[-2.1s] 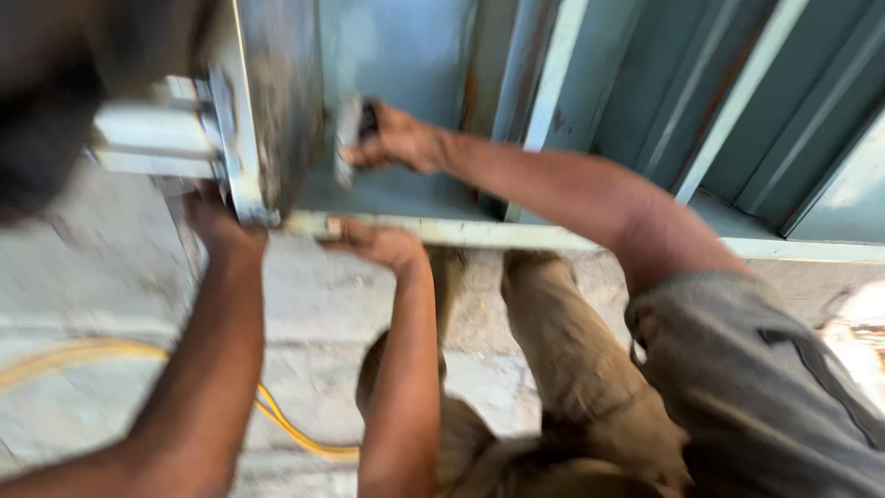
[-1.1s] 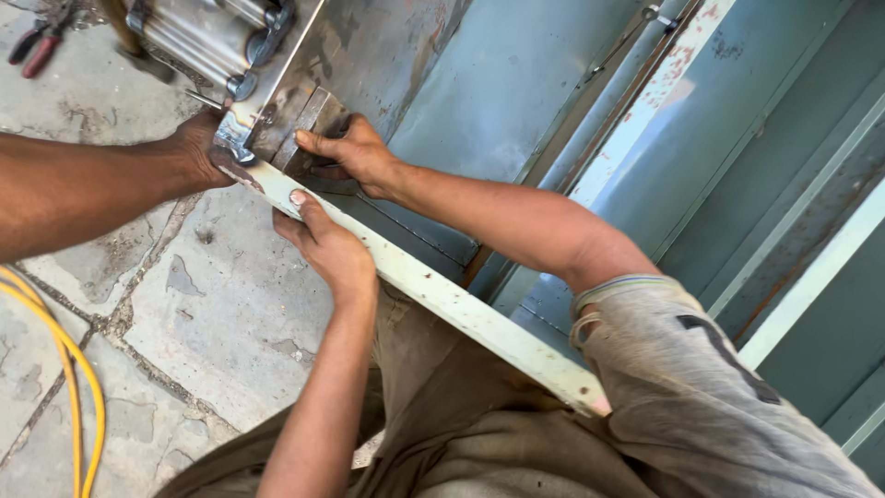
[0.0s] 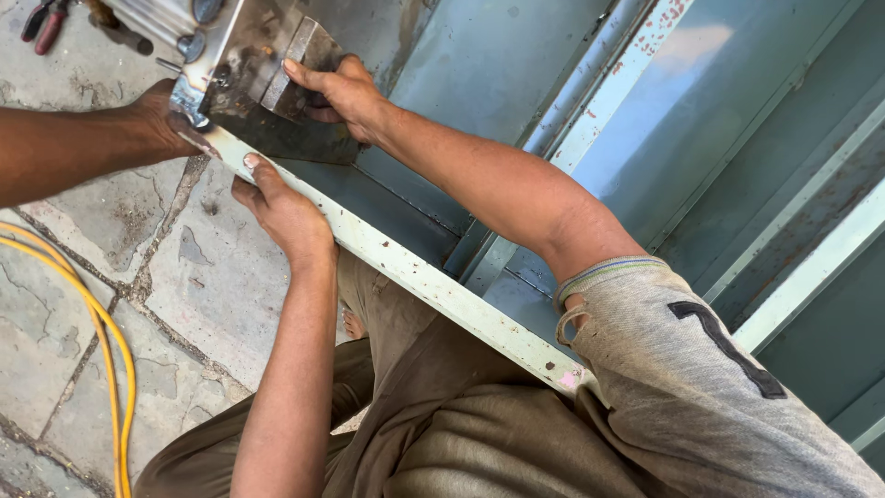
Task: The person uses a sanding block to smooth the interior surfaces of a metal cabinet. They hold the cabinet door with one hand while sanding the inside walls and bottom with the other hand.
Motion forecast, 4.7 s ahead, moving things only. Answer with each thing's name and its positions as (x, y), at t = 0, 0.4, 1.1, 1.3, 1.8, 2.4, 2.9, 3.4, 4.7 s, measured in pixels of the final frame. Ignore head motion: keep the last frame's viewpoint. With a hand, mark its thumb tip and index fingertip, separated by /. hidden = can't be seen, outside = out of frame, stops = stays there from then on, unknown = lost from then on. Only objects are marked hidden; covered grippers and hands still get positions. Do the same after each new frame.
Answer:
rectangular grey-brown block: (304, 72) (304, 68) (291, 78) (291, 78) (293, 77) (304, 67) (336, 126) (337, 122) (309, 134)
right hand: (284, 64)/(314, 66) (282, 54)/(314, 57) (287, 65)/(314, 55) (287, 64)/(315, 55) (290, 64)/(310, 56) (289, 62)/(324, 55) (314, 134)/(357, 99) (331, 127)/(338, 120) (307, 124)/(316, 115)

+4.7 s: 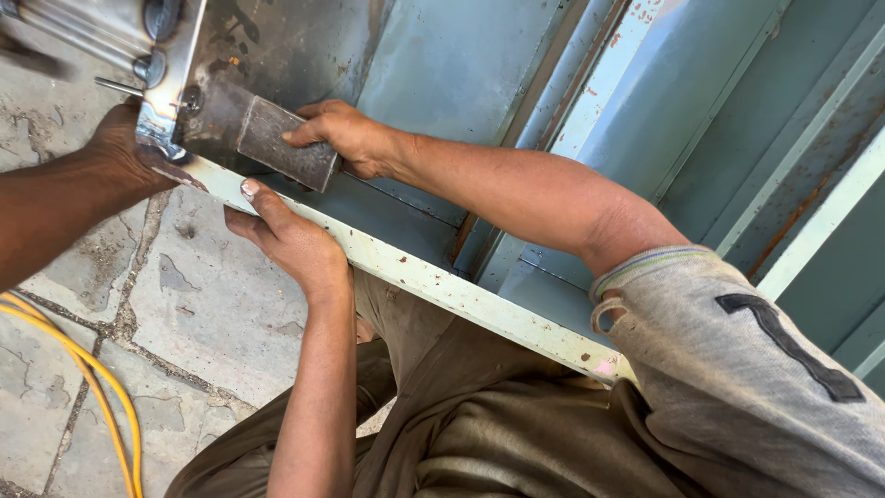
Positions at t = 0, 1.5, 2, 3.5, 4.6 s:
rectangular grey-brown block: (289, 144) (286, 146) (288, 145) (329, 132) (359, 119)
right hand: (287, 134)/(292, 122) (285, 136)/(291, 122) (291, 140)/(285, 124) (303, 98)/(327, 96) (337, 77)/(329, 95)

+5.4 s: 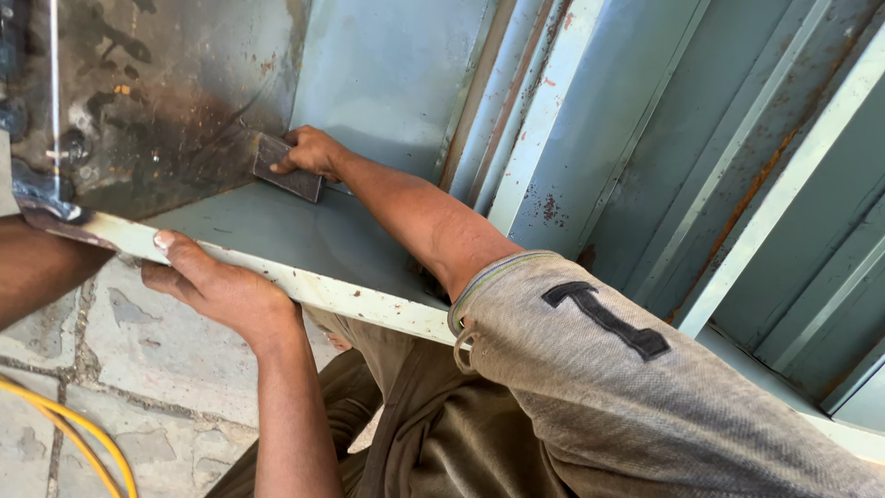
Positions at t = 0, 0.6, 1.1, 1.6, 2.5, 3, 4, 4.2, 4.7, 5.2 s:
rectangular grey-brown block: (288, 167) (288, 167) (306, 150) (301, 134) (302, 145) (276, 131) (265, 145) (262, 145) (262, 137) (309, 145)
left hand: (161, 240)/(144, 251) (160, 242)/(148, 242) (158, 244)/(147, 240) (157, 242)/(141, 240) (168, 242)/(157, 236) (167, 243)/(161, 238) (165, 240)/(151, 247) stops
right hand: (261, 175)/(266, 152) (261, 174)/(266, 152) (276, 159)/(290, 128) (270, 136)/(285, 115) (276, 133)/(297, 123) (240, 98)/(292, 113) (239, 137)/(273, 117) (237, 137)/(270, 117) (238, 123)/(278, 103) (279, 132)/(280, 124)

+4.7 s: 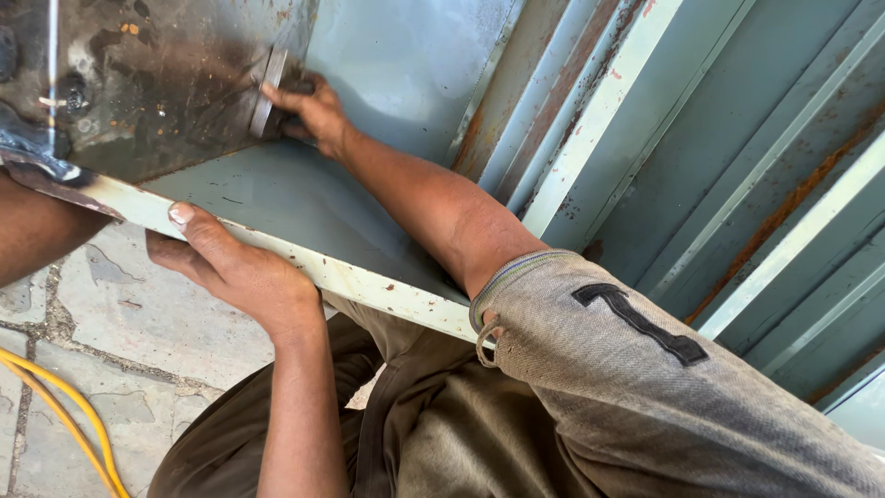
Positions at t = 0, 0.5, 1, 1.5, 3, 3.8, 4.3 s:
rectangular grey-brown block: (274, 95) (323, 110) (299, 135) (306, 120) (332, 133) (368, 108) (368, 108)
right hand: (248, 78)/(289, 58) (291, 91)/(290, 82) (266, 145)/(276, 113) (272, 131)/(282, 101) (301, 145)/(322, 119) (271, 19)/(261, 48) outside

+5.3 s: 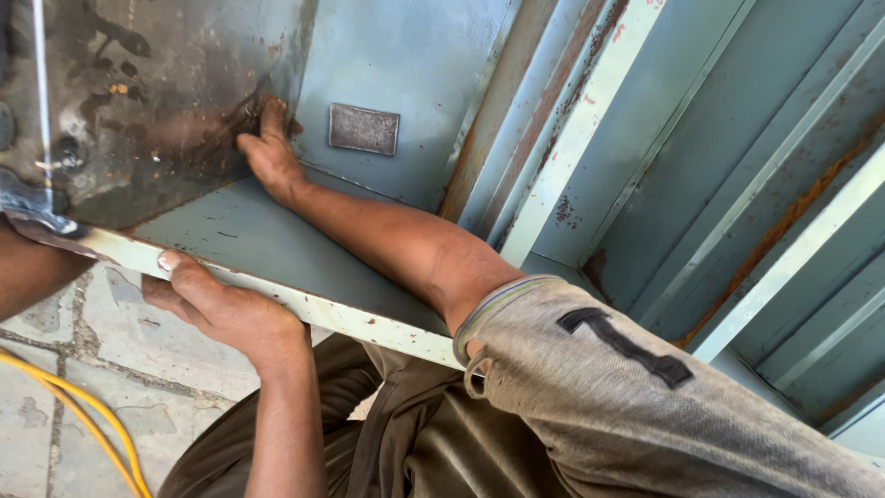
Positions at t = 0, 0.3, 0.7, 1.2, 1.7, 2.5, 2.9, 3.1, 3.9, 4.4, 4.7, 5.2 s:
rectangular grey-brown block: (364, 129) (364, 129) (368, 132) (267, 138) (274, 133) (255, 130) (304, 143) (317, 152) (286, 150) stops
left hand: (166, 263)/(144, 246) (166, 263)/(147, 247) (178, 259)/(157, 251) (176, 252)/(153, 245) (173, 255)/(155, 246) (173, 253)/(151, 244) (178, 248)/(164, 238) (177, 247)/(161, 238) (174, 251)/(158, 240) stops
right hand: (221, 116)/(267, 67) (235, 158)/(259, 108) (332, 120)/(332, 86) (241, 116)/(254, 101) (246, 109)/(254, 100) (240, 85)/(240, 113) (257, 117)/(263, 129) (287, 160)/(285, 135) (241, 162)/(249, 139) stops

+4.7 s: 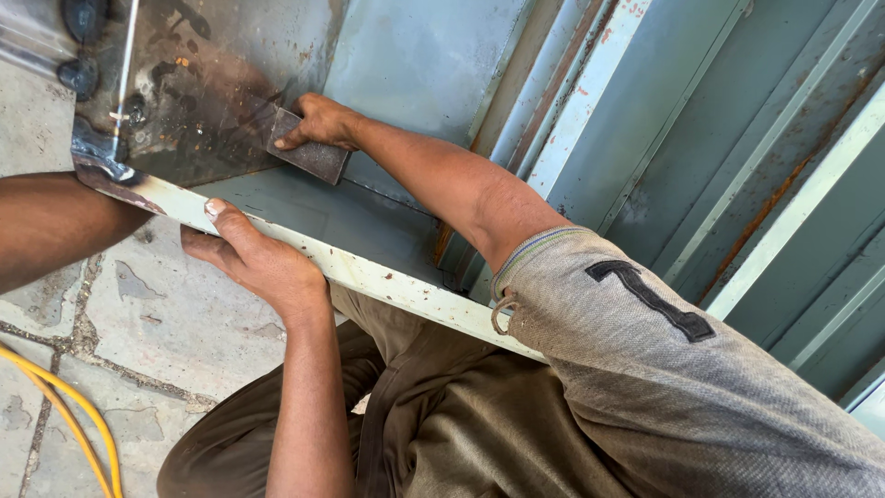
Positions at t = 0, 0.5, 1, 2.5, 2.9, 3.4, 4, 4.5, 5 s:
rectangular grey-brown block: (308, 145) (309, 148) (307, 144) (372, 131) (458, 131) (422, 5) outside outside outside
left hand: (213, 206)/(192, 205) (211, 207)/(191, 205) (212, 209)/(188, 205) (233, 176)/(201, 190) (244, 174)/(204, 191) (242, 179)/(210, 193) (230, 182)/(197, 193) (230, 192)/(194, 198) (238, 195)/(191, 207)
right hand: (267, 151)/(277, 132) (268, 153)/(279, 131) (269, 152)/(280, 125) (396, 136)/(373, 120) (474, 133)/(459, 116) outside outside outside (201, 1)/outside

